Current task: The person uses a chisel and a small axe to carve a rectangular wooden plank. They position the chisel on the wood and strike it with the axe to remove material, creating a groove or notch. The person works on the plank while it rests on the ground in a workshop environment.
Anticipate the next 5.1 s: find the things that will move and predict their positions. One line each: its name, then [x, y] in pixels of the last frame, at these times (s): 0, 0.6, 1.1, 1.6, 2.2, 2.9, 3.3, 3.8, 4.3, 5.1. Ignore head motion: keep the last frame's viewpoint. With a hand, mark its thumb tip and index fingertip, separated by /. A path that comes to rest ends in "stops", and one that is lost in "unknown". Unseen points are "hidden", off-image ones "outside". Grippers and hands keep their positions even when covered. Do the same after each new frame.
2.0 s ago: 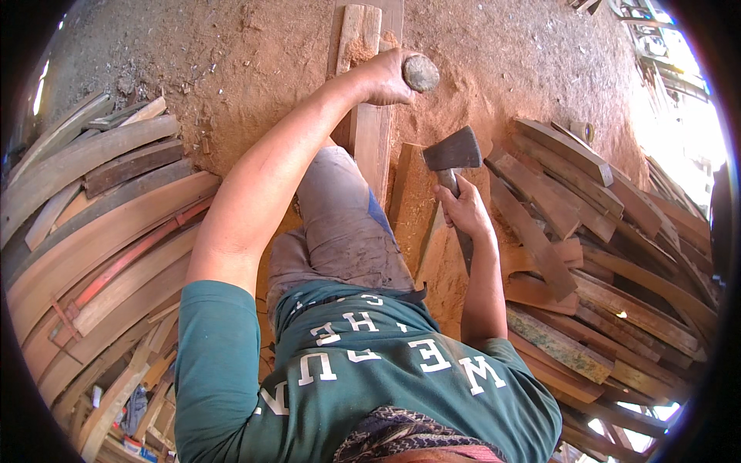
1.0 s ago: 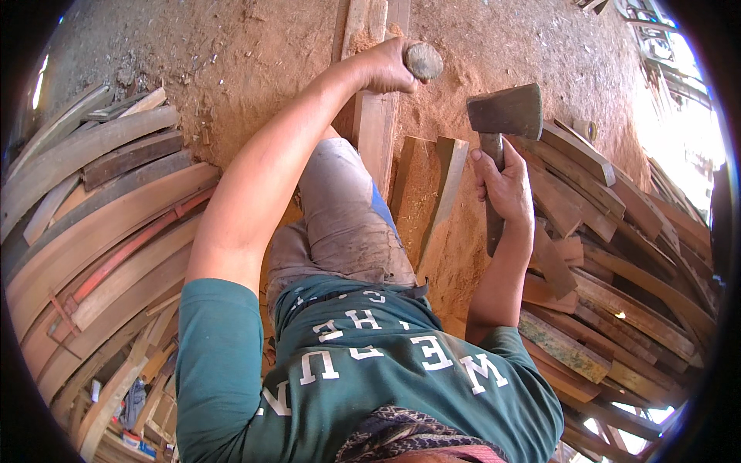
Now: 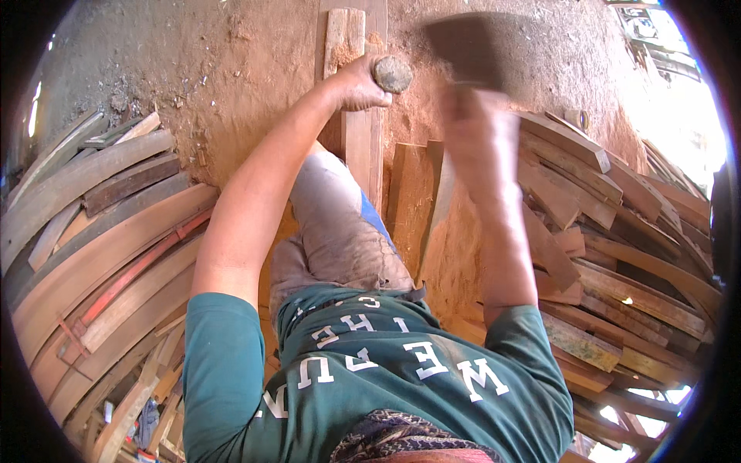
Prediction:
wooden-handled chisel: [389, 75] [400, 63] [407, 67] [391, 87] [380, 100] [403, 71] [396, 90] [376, 81] [369, 85] [402, 71]
small axe with dark handle: [472, 83] [501, 97] [511, 108] [435, 107] [427, 123] [471, 133] [453, 118] [585, 145] [594, 139] [469, 154]
left hand: [389, 103]/[400, 86] [420, 95]/[406, 60] [431, 105]/[410, 57] [409, 110]/[407, 91] [389, 107]/[388, 87] [409, 95]/[410, 78] [402, 111]/[403, 98] [383, 104]/[384, 91] [378, 107]/[379, 93] [413, 95]/[404, 72]
right hand: [447, 105]/[458, 97] [477, 106]/[485, 91] [490, 115]/[496, 101] [434, 124]/[443, 114] [429, 131]/[436, 126] [460, 144]/[470, 124] [436, 132]/[446, 121] [494, 101]/[503, 111] [509, 102]/[511, 107] [457, 165]/[463, 152]

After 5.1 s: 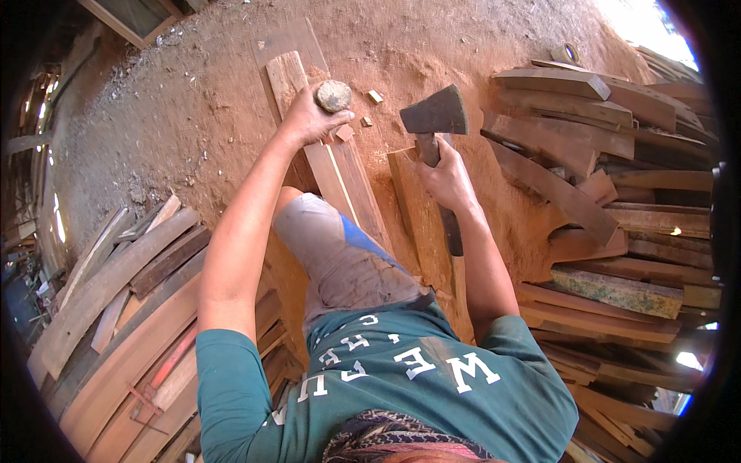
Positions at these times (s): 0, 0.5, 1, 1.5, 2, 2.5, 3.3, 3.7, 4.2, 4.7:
wooden-handled chisel: [332, 98] [321, 113] [311, 119] [311, 106] [331, 113] [315, 130] [323, 139] [359, 139] [315, 111] [309, 136]
small axe with dark handle: [430, 146] [434, 111] [382, 100] [383, 131] [409, 114] [361, 132] [354, 147] [431, 150] [406, 118] [352, 132]
left hand: [350, 115]/[337, 97] [334, 127]/[329, 110] [329, 132]/[325, 114] [327, 108]/[322, 101] [345, 132]/[337, 115] [336, 135]/[334, 122] [340, 146]/[341, 130] [368, 152]/[373, 137] [329, 129]/[325, 110] [330, 142]/[325, 126]
right hand: [419, 162]/[426, 145] [409, 128]/[418, 114] [370, 116]/[382, 112] [386, 152]/[388, 136] [404, 135]/[411, 118] [373, 143]/[374, 133] [370, 157]/[367, 143] [426, 164]/[427, 145] [395, 139]/[398, 120] [350, 141]/[359, 130]

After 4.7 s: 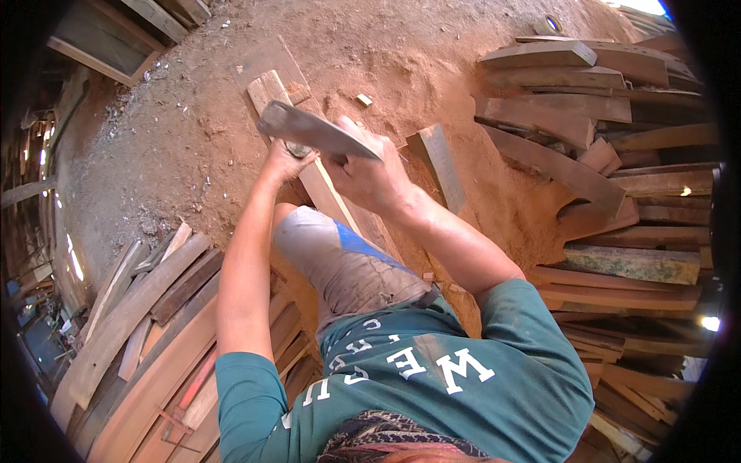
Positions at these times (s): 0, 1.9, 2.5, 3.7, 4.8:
wooden-handled chisel: [299, 148] hidden hidden [247, 342] [212, 338]
small axe with dark handle: [330, 141] [298, 339] [263, 332] [263, 331] [273, 300]
notched rectangular wooden plank: [325, 197] [354, 182] [387, 189] [344, 216] [321, 188]
left hand: [320, 151]/[313, 136] [289, 349]/[287, 348] [257, 342]/[256, 342] [257, 337]/[255, 335] [231, 327]/[214, 323]
right hand: [330, 150]/[336, 138] [345, 191]/[366, 168] [379, 190]/[396, 175] [347, 258]/[369, 221] [285, 315]/[280, 301]

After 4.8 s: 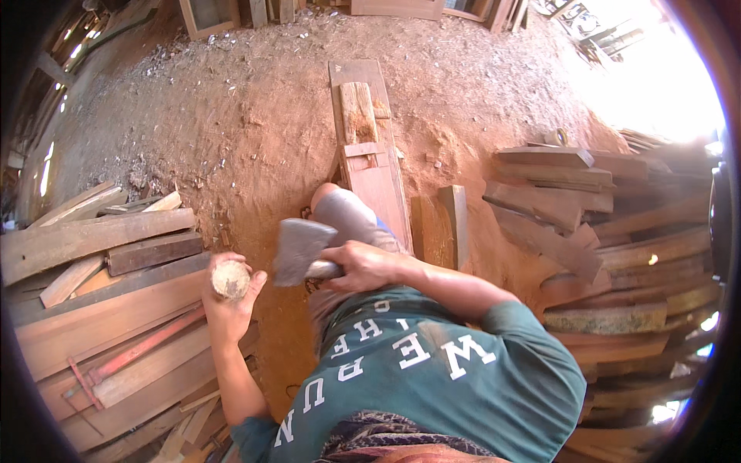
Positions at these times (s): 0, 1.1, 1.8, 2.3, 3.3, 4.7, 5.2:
wooden-handled chisel: [232, 281] [412, 160] [413, 158] [406, 163] [408, 156] [414, 164] [415, 159]
small axe with dark handle: [321, 265] [473, 193] [473, 161] [488, 155] [473, 166] [493, 177] [500, 154]
left hand: [268, 275]/[244, 263] [441, 159]/[438, 156] [435, 157]/[436, 151] [430, 163]/[431, 161] [434, 154]/[431, 151] [441, 165]/[440, 161] [444, 155]/[440, 152]
right hand: [331, 284]/[325, 270] [464, 193]/[465, 198] [468, 163]/[469, 157] [474, 155]/[477, 153] [464, 167]/[466, 162] [484, 177]/[486, 176] [481, 155]/[484, 151]

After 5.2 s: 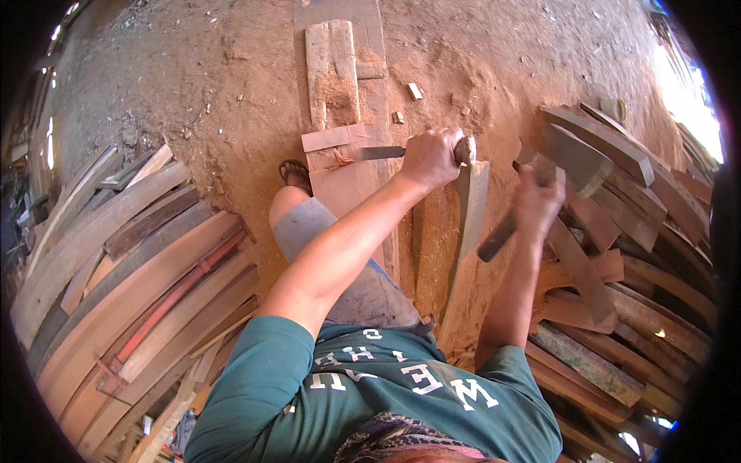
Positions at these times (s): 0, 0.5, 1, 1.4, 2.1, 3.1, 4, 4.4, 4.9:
wooden-handled chisel: [415, 152] [394, 154] [408, 151] [402, 151] [393, 155] [382, 153] [394, 152] stops
small axe with dark handle: [545, 176] [471, 164] [549, 165] [525, 160] [513, 159] [463, 165] [512, 177] [545, 161] [506, 160]
left hand: [461, 152]/[456, 145] [436, 157]/[436, 146] [449, 154]/[446, 149] [441, 152]/[442, 146] [430, 156]/[430, 145] [423, 159]/[429, 151] [442, 152]/[436, 145] [447, 147]/[439, 139] [435, 145]/[434, 133]
right hand: [517, 168]/[524, 162] [470, 170]/[476, 163] [524, 161]/[529, 152] [501, 160]/[505, 152] [490, 161]/[493, 155] [458, 175]/[466, 166] [497, 179]/[499, 173] [524, 149]/[530, 152] [480, 159]/[484, 156]

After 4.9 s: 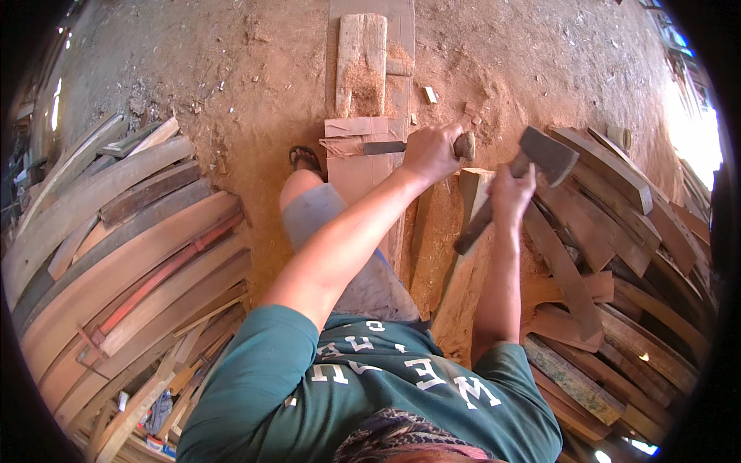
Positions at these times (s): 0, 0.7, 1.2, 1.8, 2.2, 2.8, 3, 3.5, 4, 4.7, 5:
wooden-handled chisel: [415, 147] [380, 154] [406, 150] [285, 80] [305, 123] [333, 125] [345, 123] [364, 157] [311, 133] [282, 129] [249, 109]
small axe with dark handle: [519, 171] [471, 180] [484, 175] [494, 214] [484, 221] [479, 222] [484, 218] [425, 175] [462, 202] [465, 218] [464, 227]
left hand: [453, 148]/[454, 136] [427, 157]/[427, 153] [446, 152]/[449, 146] [315, 65]/[292, 58] [318, 97]/[305, 98] [355, 141]/[354, 132] [363, 142]/[365, 133] [387, 166]/[388, 151] [313, 101]/[303, 106] [284, 98]/[280, 104] [262, 79]/[259, 88]
right hand: [494, 167]/[498, 165] [467, 187]/[471, 173] [477, 179]/[480, 167] [482, 219]/[482, 210] [472, 226]/[477, 225] [468, 231]/[471, 223] [473, 228]/[475, 217] [426, 192]/[430, 178] [451, 213]/[458, 200] [453, 231]/[461, 211] [452, 239]/[460, 221]

